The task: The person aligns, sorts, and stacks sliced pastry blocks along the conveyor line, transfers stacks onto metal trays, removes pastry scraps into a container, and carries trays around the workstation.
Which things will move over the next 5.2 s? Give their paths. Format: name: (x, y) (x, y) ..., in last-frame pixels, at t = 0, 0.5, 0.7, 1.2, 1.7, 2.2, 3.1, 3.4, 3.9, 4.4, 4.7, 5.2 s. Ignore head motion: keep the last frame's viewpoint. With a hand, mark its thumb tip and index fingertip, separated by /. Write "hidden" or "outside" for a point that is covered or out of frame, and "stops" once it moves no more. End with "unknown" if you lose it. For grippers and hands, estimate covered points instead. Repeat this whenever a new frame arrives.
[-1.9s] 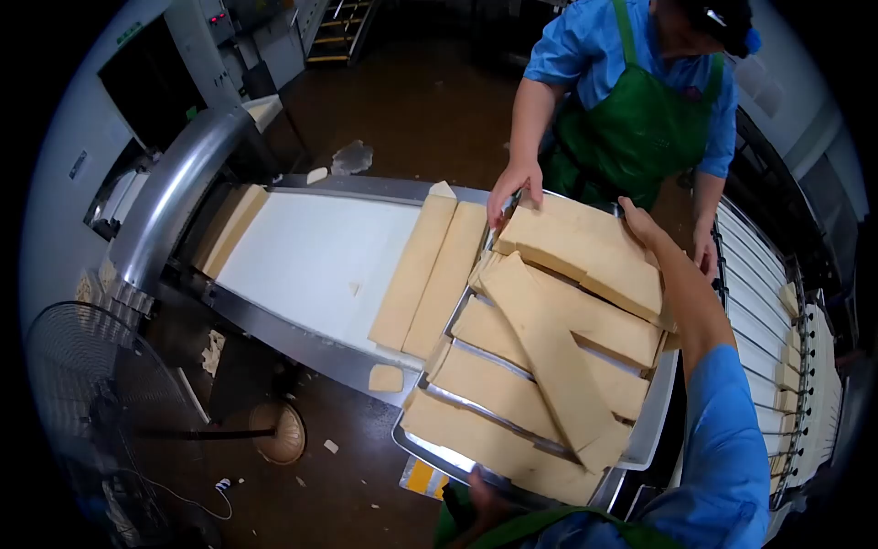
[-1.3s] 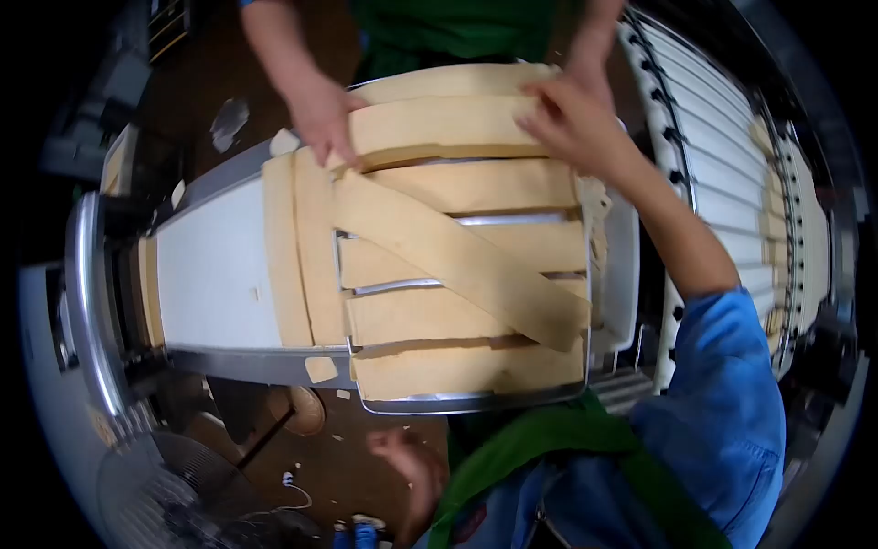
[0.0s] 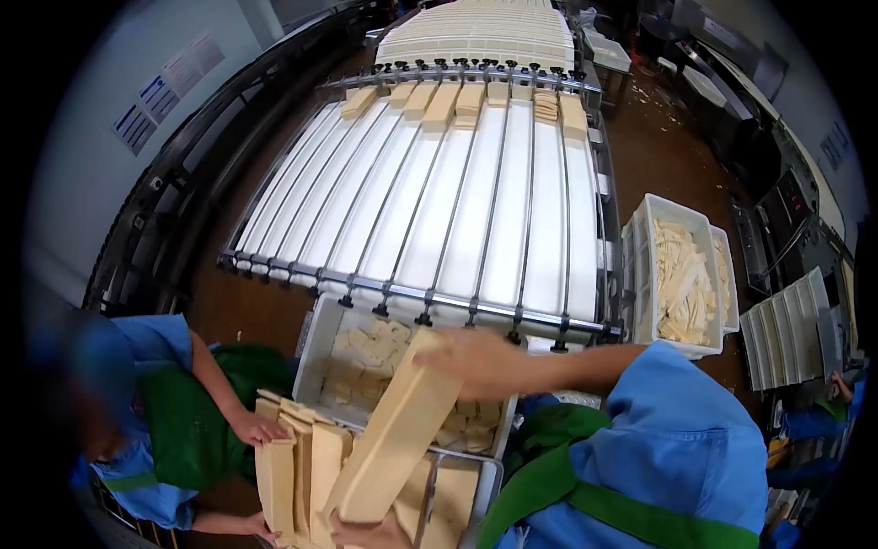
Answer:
long stack of pastry slices: (395, 428) (506, 241) (516, 193) (515, 154) stops
long stack of pastry slices: (450, 505) (450, 505) (450, 505) (450, 505) (453, 517) (458, 509) (451, 526) (471, 422) (546, 219) (548, 163) (547, 156) (547, 152)
left hand: (382, 497)/(330, 509) (530, 282)/(502, 252) (528, 227)/(513, 196) (514, 227)/(501, 202) (429, 546)/outside (463, 526)/(421, 527) outside (463, 483)/(412, 497) (572, 268)/(551, 241) (566, 190)/(559, 172) (566, 178)/(559, 161) (566, 177)/(557, 161)
right hand: (455, 389)/(416, 358) (494, 165)/(506, 165) (500, 134)/(510, 124) (448, 157)/(440, 147) (458, 478)/(445, 462) (456, 466)/(453, 460) (461, 483)/(437, 484) (522, 374)/(493, 322) (540, 148)/(544, 156) (535, 107)/(541, 105) stops

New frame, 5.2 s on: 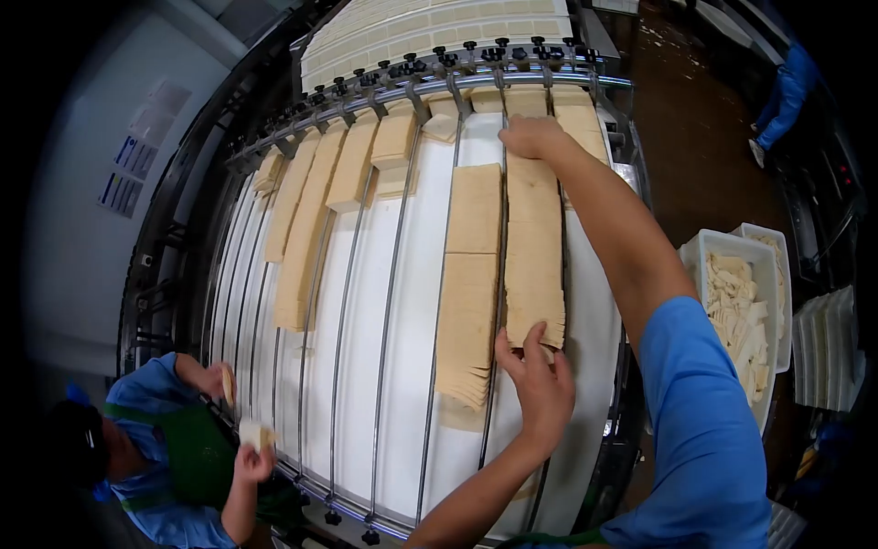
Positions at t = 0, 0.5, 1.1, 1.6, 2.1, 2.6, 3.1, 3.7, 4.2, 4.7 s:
long stack of pastry slices: (469, 281) (468, 293) (472, 325) (478, 317) (479, 288) (470, 257) stops
long stack of pastry slices: (534, 247) (530, 175) stops
long stack of pastry slices: outside outside outside outside outside outside outside outside (395, 448) (394, 381)
small pastry scrap: (461, 413) (461, 413) (451, 446) (446, 423) (405, 516) hidden hidden hidden hidden hidden
left hand: (556, 354)/(539, 323) (500, 411)/(493, 372) (441, 463)/(453, 458) (452, 411)/(461, 402) (398, 538)/(401, 530) outside outside outside (406, 537)/(365, 523) (363, 518)/(352, 503)
right hand: (507, 133)/(516, 124) (453, 169)/(464, 153) (435, 209)/(464, 197) (434, 207)/(466, 191) (399, 332)/(385, 303) outside outside outside (367, 376)/(378, 347) (580, 533)/(593, 528)

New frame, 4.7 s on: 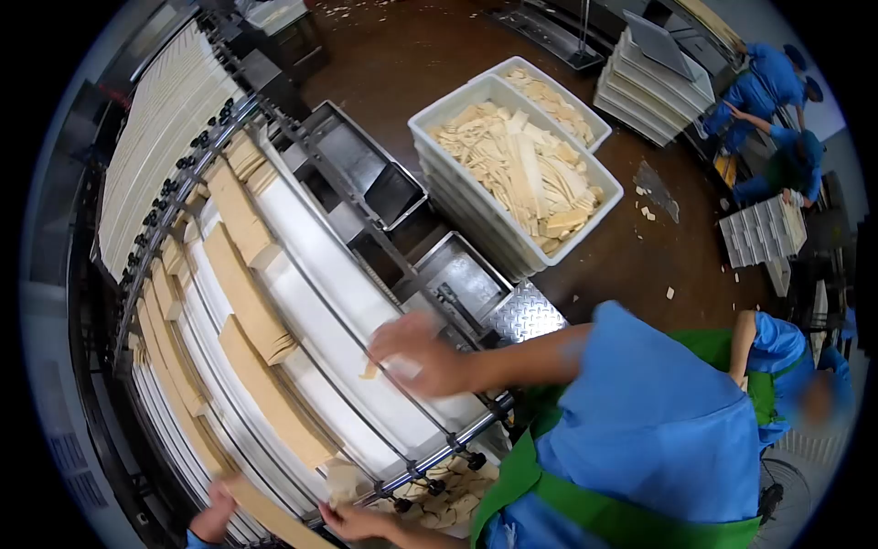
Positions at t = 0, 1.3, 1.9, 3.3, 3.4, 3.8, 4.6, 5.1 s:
long stack of pastry slices: (247, 291) (247, 291) (247, 291) (247, 291) (247, 291) (247, 291) (208, 238) (206, 230)
stack of white scrap bins: (513, 172) (520, 145) (517, 124) hidden hidden hidden hidden hidden
left hand: (334, 506)/(320, 502) (483, 394)/(472, 400) (484, 417)/(473, 417) (467, 420)/(478, 430) (484, 432)/(496, 430) (351, 390)/(362, 394) (201, 263)/(217, 265) (188, 256)/(210, 269)
right hand: (390, 374)/(375, 359) (598, 189)/(609, 196) (529, 156)/(518, 143) (210, 148)/(209, 148) (203, 178)/(205, 177) (214, 197)/(198, 197) (183, 199)/(201, 189) (181, 220)/(183, 219)

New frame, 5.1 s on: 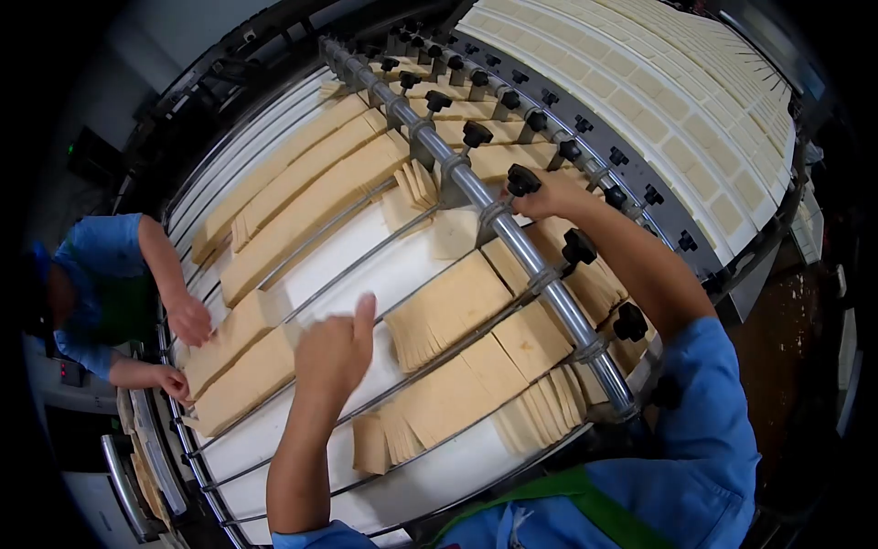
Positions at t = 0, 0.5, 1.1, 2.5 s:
long stack of pastry slices: (247, 380) (247, 380) (247, 380) (405, 264)
left hand: (371, 299)/(359, 340) (435, 241)/(442, 226) (185, 370)/(187, 356) (319, 273)/(315, 276)
right hand: (497, 206)/(508, 199) (518, 187)/(512, 160) (528, 203)/(545, 179) (509, 198)/(526, 171)

